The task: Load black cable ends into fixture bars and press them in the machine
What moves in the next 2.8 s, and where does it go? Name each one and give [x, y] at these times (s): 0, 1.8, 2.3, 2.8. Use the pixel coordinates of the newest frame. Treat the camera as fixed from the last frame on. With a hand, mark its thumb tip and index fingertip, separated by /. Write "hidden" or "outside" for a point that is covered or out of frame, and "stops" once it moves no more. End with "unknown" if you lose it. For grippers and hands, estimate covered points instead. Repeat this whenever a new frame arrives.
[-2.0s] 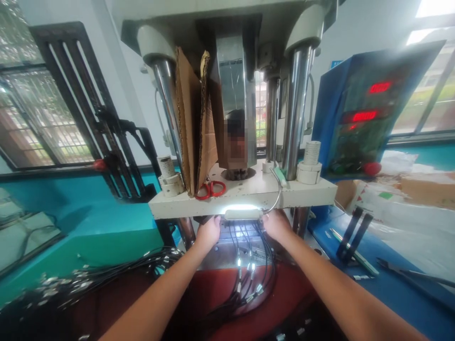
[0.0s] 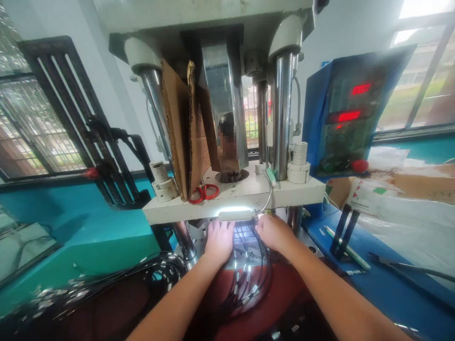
fixture bar loaded with black cables: [244, 233] [250, 228] [254, 231] [239, 233]
right hand: [258, 228]/[260, 229] [255, 225]/[257, 223] [255, 224]/[257, 224] [242, 226]/[242, 223]

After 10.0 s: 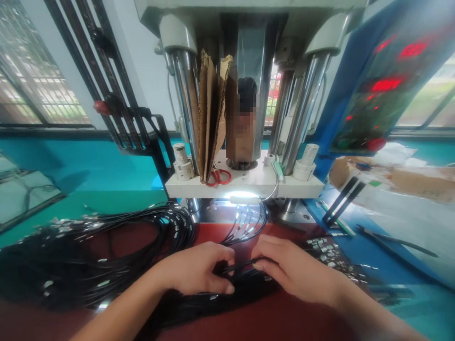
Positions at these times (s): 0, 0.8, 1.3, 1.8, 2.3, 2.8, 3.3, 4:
left hand: [233, 295]/[230, 279] [233, 283]/[230, 278] [234, 280]/[231, 278] [234, 276]/[229, 276] [233, 276]/[229, 276] [241, 306]/[238, 275] [232, 284]/[237, 279] [238, 294]/[238, 281]
right hand: [260, 265]/[257, 269] [280, 278]/[280, 279] [279, 268]/[276, 269] [266, 284]/[269, 274] [264, 272]/[270, 273] [267, 264]/[268, 267] [269, 263]/[270, 269] [269, 265]/[265, 267]

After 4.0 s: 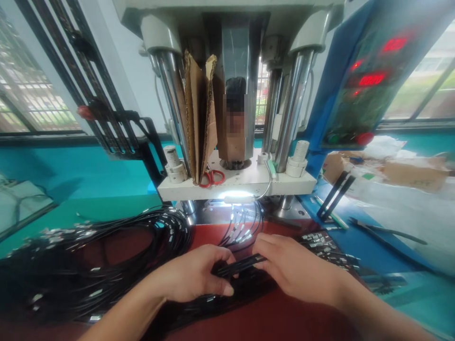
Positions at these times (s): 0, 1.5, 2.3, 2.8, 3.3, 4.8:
bunch of black cables with metal ends: [243, 266] [263, 259] [263, 259] [263, 261] [265, 260] [270, 261]
left hand: [233, 294]/[233, 281] [275, 274]/[276, 269] [270, 269]/[269, 265] [274, 271]/[271, 264] [274, 272]/[272, 260] [274, 269]/[274, 258]
right hand: [263, 263]/[260, 266] [295, 205]/[285, 192] [290, 207]/[284, 211] [284, 213]/[281, 212] [280, 224]/[274, 217] [275, 233]/[280, 238]

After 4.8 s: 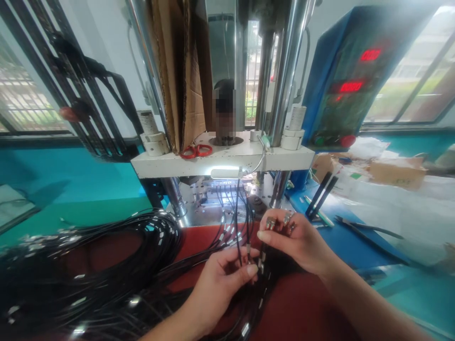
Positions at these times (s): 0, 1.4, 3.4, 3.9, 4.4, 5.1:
bunch of black cables with metal ends: [256, 260] [275, 244] [289, 250] [283, 256] [269, 263] [261, 257]
left hand: [260, 268]/[261, 258] [278, 249]/[278, 254] unknown
right hand: [260, 233]/[265, 238] [278, 216]/[270, 216] [269, 228]/[266, 237] [264, 228]/[266, 237] [254, 230]/[255, 241] [255, 223]/[249, 218]

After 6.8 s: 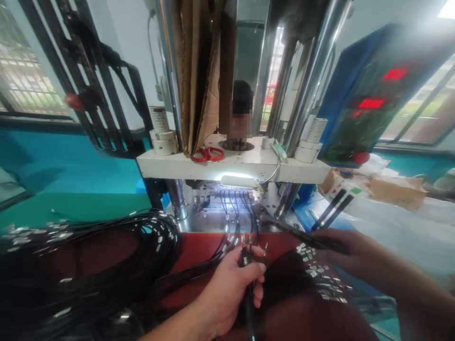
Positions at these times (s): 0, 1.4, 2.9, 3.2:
long dark metal fixture bar: [302, 236] [250, 225] [255, 224] [255, 223]
left hand: [264, 268]/[262, 255] [267, 258]/[267, 271] [267, 275]/[269, 249] [266, 266]/[264, 248]
right hand: [317, 250]/[306, 239] [266, 233]/[254, 231] [272, 229]/[259, 230] [272, 229]/[259, 230]

